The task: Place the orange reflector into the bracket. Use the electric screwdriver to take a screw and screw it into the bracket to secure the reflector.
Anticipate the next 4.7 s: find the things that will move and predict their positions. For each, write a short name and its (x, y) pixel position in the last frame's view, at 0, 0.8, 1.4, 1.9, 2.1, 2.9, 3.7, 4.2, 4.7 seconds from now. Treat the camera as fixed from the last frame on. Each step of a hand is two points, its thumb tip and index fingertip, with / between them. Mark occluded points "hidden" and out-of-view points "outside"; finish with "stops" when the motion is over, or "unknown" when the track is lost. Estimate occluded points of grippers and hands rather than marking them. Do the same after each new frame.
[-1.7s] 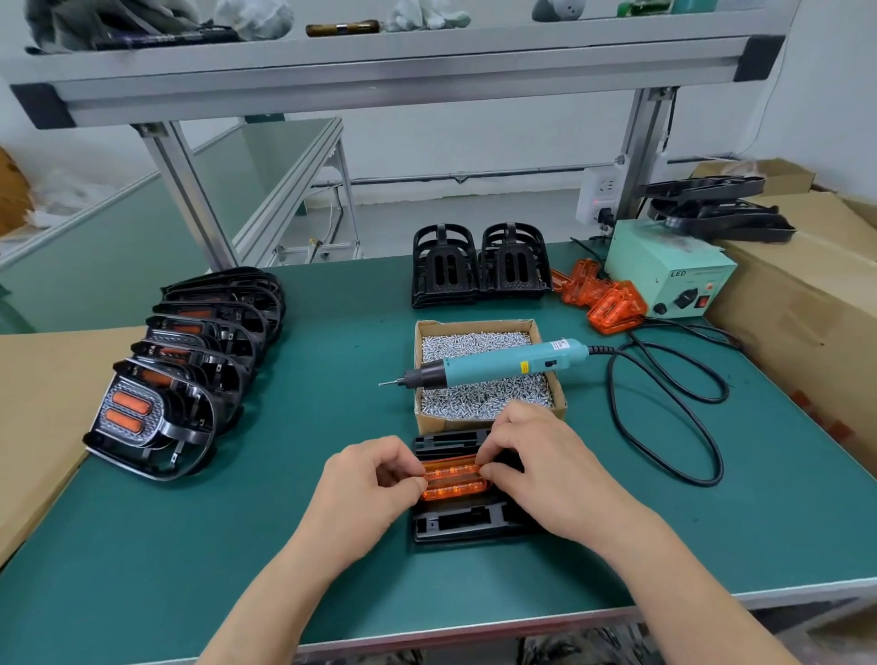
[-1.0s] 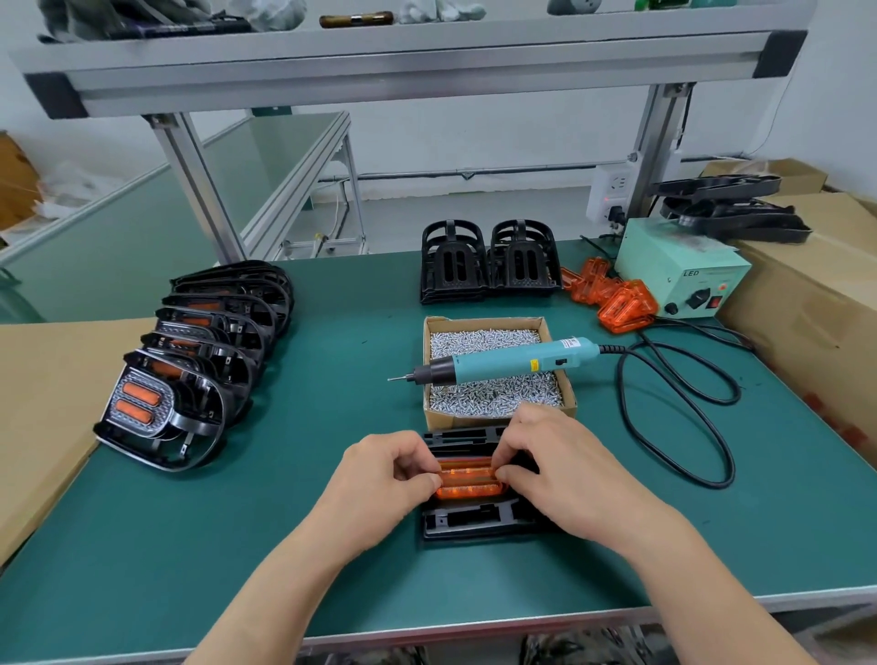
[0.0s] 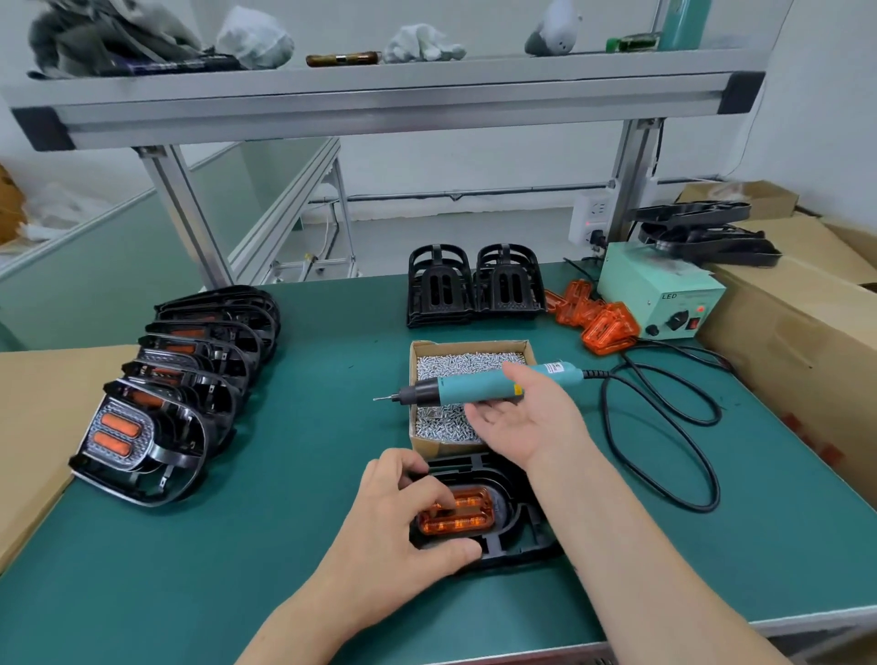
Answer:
teal electric screwdriver: (491, 384) (551, 365) (546, 360) (536, 355) (534, 359) (547, 368) (552, 371) (545, 381) (544, 378)
left hand: (477, 552)/(458, 511) (457, 415)/(462, 397) (447, 392)/(454, 390) (464, 458)/(456, 446) (455, 452)/(451, 441) (447, 453)/(445, 444) (451, 456)/(456, 450) (446, 453)/(464, 433) (438, 458)/(457, 439)
right hand: (492, 365)/(482, 377) (549, 317)/(538, 331) (538, 311)/(526, 324) (525, 306)/(520, 322) (523, 313)/(520, 327) (536, 323)/(537, 335) (539, 327)/(541, 338) (535, 336)/(539, 348) (527, 337)/(528, 348)

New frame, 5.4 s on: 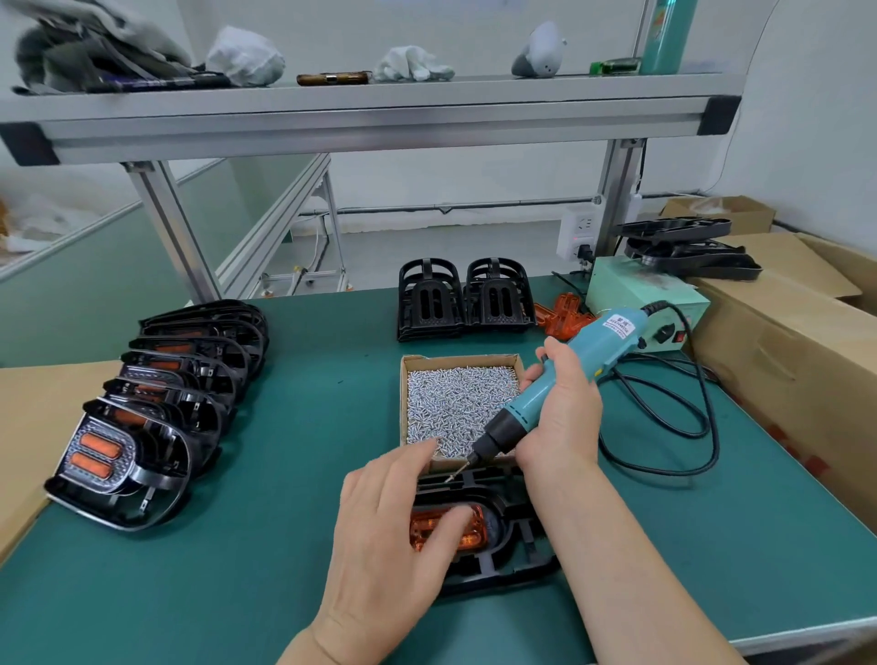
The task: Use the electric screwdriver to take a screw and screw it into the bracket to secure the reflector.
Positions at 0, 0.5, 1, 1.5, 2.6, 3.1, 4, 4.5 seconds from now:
teal electric screwdriver: (562, 381) (557, 362) (531, 364) (516, 366) (569, 358) (568, 373) (558, 382) (564, 364)
left hand: (461, 505)/(439, 445) (486, 555)/(466, 516) (485, 558)/(466, 516) (485, 558)/(466, 516) (451, 471)/(448, 467) (438, 432)/(446, 427) (446, 420)/(442, 429) (422, 459)/(424, 447)
right hand: (538, 341)/(544, 352) (513, 337)/(531, 353) (483, 353)/(496, 367) (465, 365)/(480, 379) (525, 327)/(539, 339) (536, 336)/(545, 348) (526, 343)/(538, 354) (538, 322)/(550, 331)

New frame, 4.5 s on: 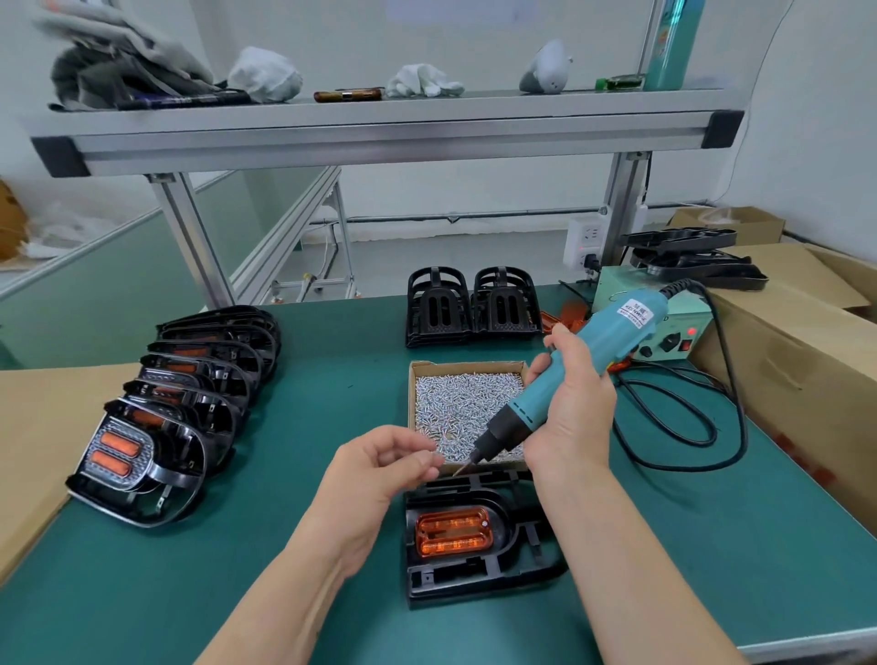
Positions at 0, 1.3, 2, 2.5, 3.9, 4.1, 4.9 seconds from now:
teal electric screwdriver: (569, 370) (559, 370) (546, 372) (502, 377) (452, 385) (492, 363) (493, 374)
small silver screw: (438, 450) (441, 457) (426, 480) (428, 521) hidden hidden hidden
left hand: (429, 462)/(431, 450) (437, 464)/(442, 457) (431, 491)/(416, 421) (455, 587)/(398, 435) (458, 596)/(386, 440) stops
right hand: (544, 328)/(555, 338) (539, 327)/(548, 336) (520, 334)/(533, 348) (462, 351)/(476, 369) (411, 376)/(425, 404) (451, 340)/(458, 368) (498, 351)/(496, 364)

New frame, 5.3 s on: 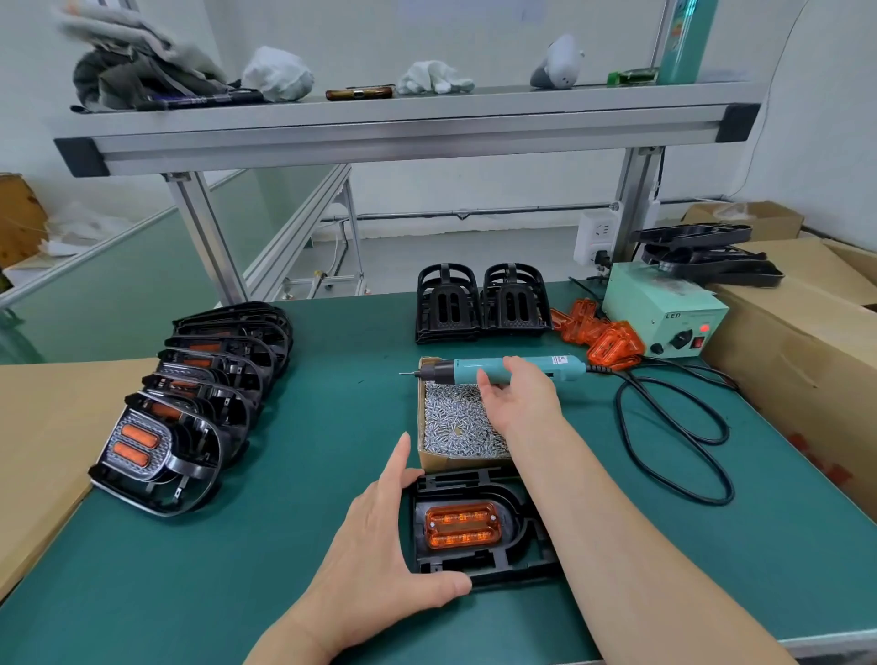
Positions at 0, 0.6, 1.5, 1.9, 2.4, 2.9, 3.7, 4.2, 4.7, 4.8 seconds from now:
black plastic bracket: (488, 528) (483, 520) (465, 482) (470, 483) (503, 512) (384, 428) (170, 458) (161, 467) (146, 488) (146, 488)
orange reflector: (462, 525) (456, 518) (436, 483) (446, 495) (487, 530) (394, 444) (190, 457) (180, 463) (161, 492) (162, 493)
left hand: (466, 583)/(400, 433) (464, 580)/(400, 430) (446, 549)/(388, 427) (378, 464)/(400, 448) (462, 513)/(458, 521) (368, 462)/(359, 480) (159, 498)/(166, 511) (148, 504)/(144, 526) (183, 485)/(126, 510) (213, 490)/(149, 503)
right hand: (486, 364)/(490, 356) (517, 382)/(516, 379) (521, 438)/(516, 425) (532, 432)/(526, 417) (531, 416)/(526, 405) (533, 427)/(527, 402) (526, 431)/(516, 414) stops

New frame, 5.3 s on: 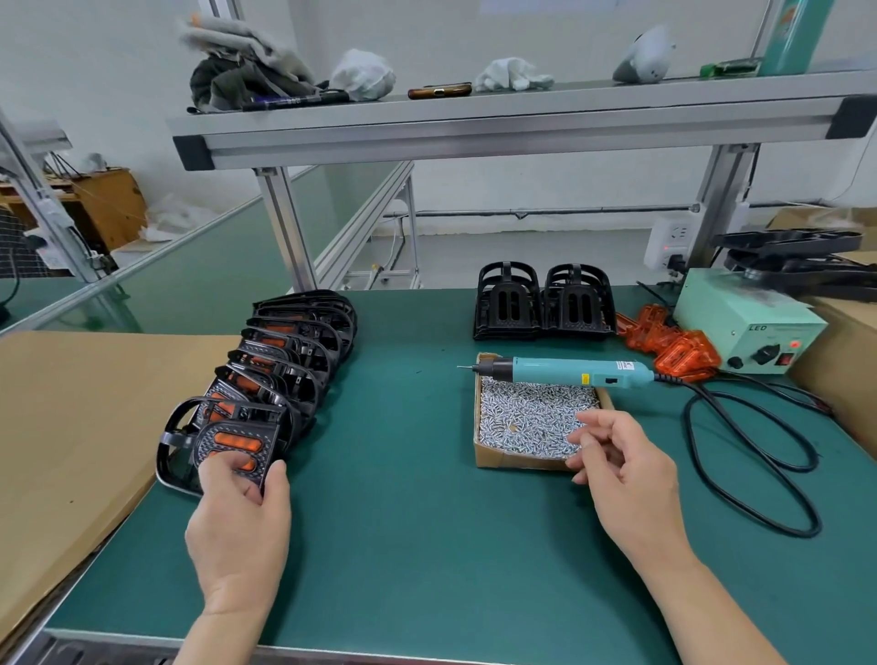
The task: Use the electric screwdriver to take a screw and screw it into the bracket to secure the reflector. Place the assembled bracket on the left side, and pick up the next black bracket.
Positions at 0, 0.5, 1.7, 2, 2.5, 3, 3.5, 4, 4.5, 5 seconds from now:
black plastic bracket: (507, 298) (507, 298) (507, 298) (507, 298) (507, 298) (506, 298) (505, 303) (499, 291) (486, 349) (489, 386)
left hand: (273, 463)/(246, 465) (378, 409)/(375, 413) (434, 403)/(425, 396) (412, 386)/(414, 387) (435, 390)/(437, 401) (441, 389)/(443, 401) (438, 391)/(441, 402) (457, 387)/(432, 365) (472, 381)/(480, 358) (424, 377)/(438, 357)
right hand: (584, 438)/(576, 419) (588, 439)/(579, 419) (421, 494)/(419, 481) (410, 526)/(444, 542) (507, 334)/(498, 327) (536, 330)/(537, 315) (536, 314)/(537, 312) (541, 306)/(536, 300) (532, 379)/(523, 361) (581, 393)/(579, 359)

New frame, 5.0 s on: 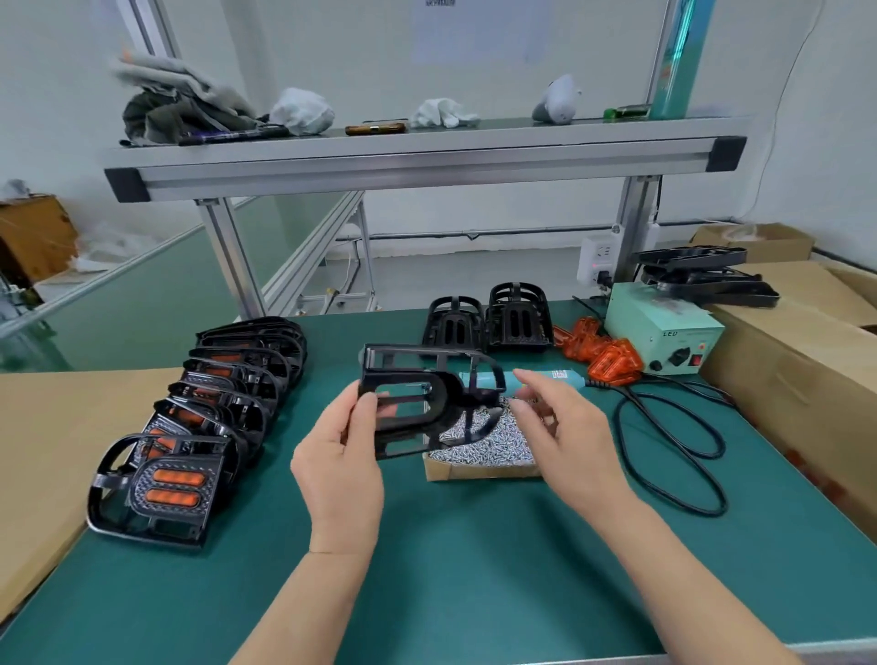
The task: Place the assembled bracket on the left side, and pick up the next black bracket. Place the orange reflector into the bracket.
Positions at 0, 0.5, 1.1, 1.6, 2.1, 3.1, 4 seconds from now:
black plastic bracket: (430, 400) (468, 476) (484, 526) (489, 526) (487, 525) (484, 532) (484, 532)
orange reflector: hidden hidden (616, 361) (612, 360) (621, 360) (449, 471) (424, 480)
left hand: (368, 397)/(379, 376) (398, 467)/(399, 453) (410, 499)/(405, 513) (410, 479)/(406, 499) (402, 476)/(405, 499) (413, 473)/(413, 456) (390, 467)/(397, 473)
right hand: (516, 402)/(514, 370) (537, 449)/(530, 441) (539, 472)/(554, 494) (619, 367)/(601, 354) (619, 364)/(615, 371) (469, 483)/(472, 482) (469, 481)/(457, 472)

